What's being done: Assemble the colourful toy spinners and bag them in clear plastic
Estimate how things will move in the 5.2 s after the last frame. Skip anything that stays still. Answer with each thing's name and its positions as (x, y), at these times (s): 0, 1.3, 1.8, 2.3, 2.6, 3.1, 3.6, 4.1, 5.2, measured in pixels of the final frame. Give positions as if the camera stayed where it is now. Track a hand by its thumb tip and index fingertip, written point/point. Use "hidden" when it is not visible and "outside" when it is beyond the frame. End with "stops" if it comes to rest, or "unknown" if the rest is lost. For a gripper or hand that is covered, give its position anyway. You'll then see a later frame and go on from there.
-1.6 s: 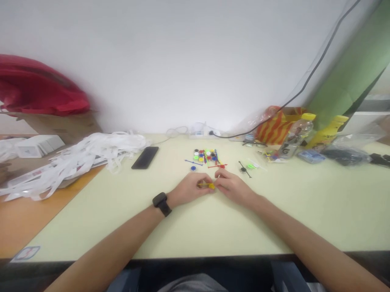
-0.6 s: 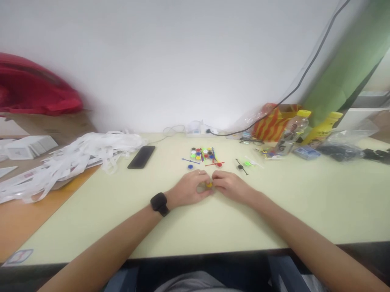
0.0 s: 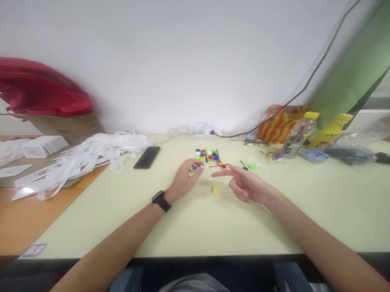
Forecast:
yellow toy spinner: (215, 191) hidden (216, 178) (213, 174) (212, 176) (210, 175) (211, 175) (211, 176) (234, 161)
left hand: (202, 167)/(204, 165) (196, 169)/(198, 165) (208, 182)/(213, 168) (212, 177)/(214, 177) (211, 179)/(212, 178) (207, 175)/(209, 166) (196, 163)/(196, 160) (196, 166)/(201, 160) (199, 170)/(203, 166)

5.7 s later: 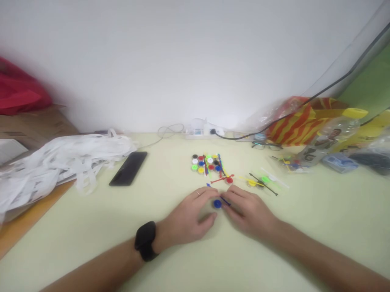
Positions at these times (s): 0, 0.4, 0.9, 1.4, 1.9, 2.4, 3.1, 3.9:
blue spinner arrow: (219, 195) (216, 198) (216, 196) (217, 192) (216, 203) (218, 203) (217, 205) (218, 208)
left hand: (213, 216)/(225, 199) (208, 199)/(212, 202) (206, 197)/(205, 197) (204, 193)/(204, 196) (209, 208)/(220, 205) (212, 215)/(219, 210) (203, 188)/(209, 184) (212, 210)/(219, 203)
right hand: (226, 204)/(221, 204) (229, 201)/(220, 201) (233, 197)/(232, 199) (229, 194)/(230, 197) (230, 207)/(227, 210) (229, 207)/(227, 210) (239, 181)/(233, 196) (225, 205)/(225, 207)

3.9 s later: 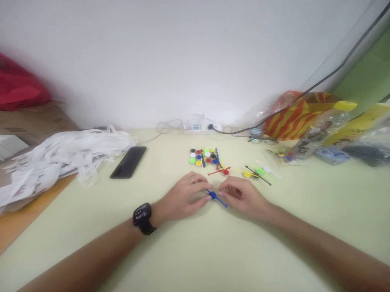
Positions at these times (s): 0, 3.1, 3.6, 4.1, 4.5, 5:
red spinner arrow: (219, 171) (219, 171) (218, 170) (216, 176) (213, 183) (213, 185)
left hand: (209, 198)/(215, 192) (205, 193)/(211, 186) (205, 193)/(215, 183) (206, 194)/(214, 190) (205, 192)/(207, 196) (203, 188)/(210, 185)

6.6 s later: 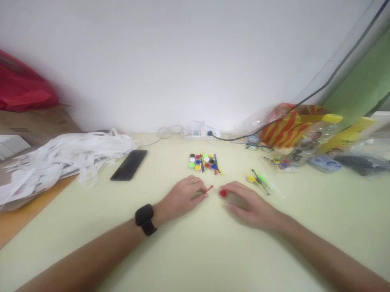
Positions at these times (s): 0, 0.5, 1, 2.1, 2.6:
red spinner arrow: (207, 190) (202, 185) (203, 182) (215, 189) (218, 189)
left hand: (207, 193)/(207, 196) (202, 186)/(201, 189) (200, 186)/(200, 188) (217, 194)/(224, 193) (225, 200)/(224, 195)
right hand: (230, 206)/(221, 193) (224, 200)/(222, 196) (222, 195)/(220, 191) (224, 190)/(220, 187) (228, 190)/(228, 190)

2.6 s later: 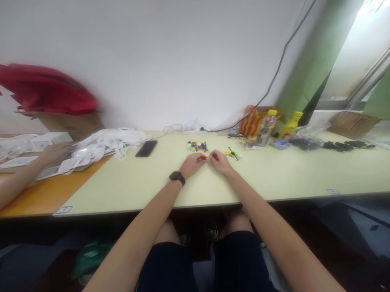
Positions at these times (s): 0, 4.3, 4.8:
left hand: (207, 161)/(207, 160) (201, 161)/(201, 152) (202, 163)/(202, 152)

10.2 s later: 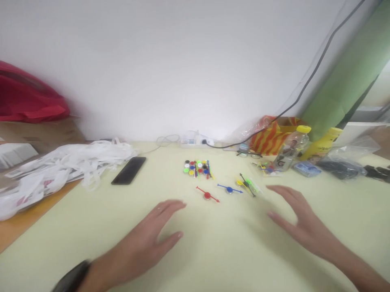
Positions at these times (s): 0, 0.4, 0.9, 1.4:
yellow toy spinner: (239, 182) (214, 197) (205, 200) (209, 202)
blue spinner arrow: (230, 189) (215, 203) (209, 205) (209, 209)
blue round spinner base: (230, 190) (213, 200) (207, 205) (206, 207)
red spinner arrow: (208, 195) (206, 195) (196, 212) (195, 214)
black toy spinner: (246, 184) (220, 203) (212, 198) (213, 202)
green toy spinner: (251, 186) (232, 190) (211, 194) (217, 200)
white toy spinner: (257, 189) (238, 192) (218, 196) (222, 200)
left hand: (180, 231)/(186, 203) (214, 214)/(212, 176) (213, 235)/(216, 186) (211, 248)/(221, 198)
right hand: (273, 221)/(270, 196) (215, 209)/(206, 193) (247, 131)/(250, 126) (252, 128)/(254, 128)

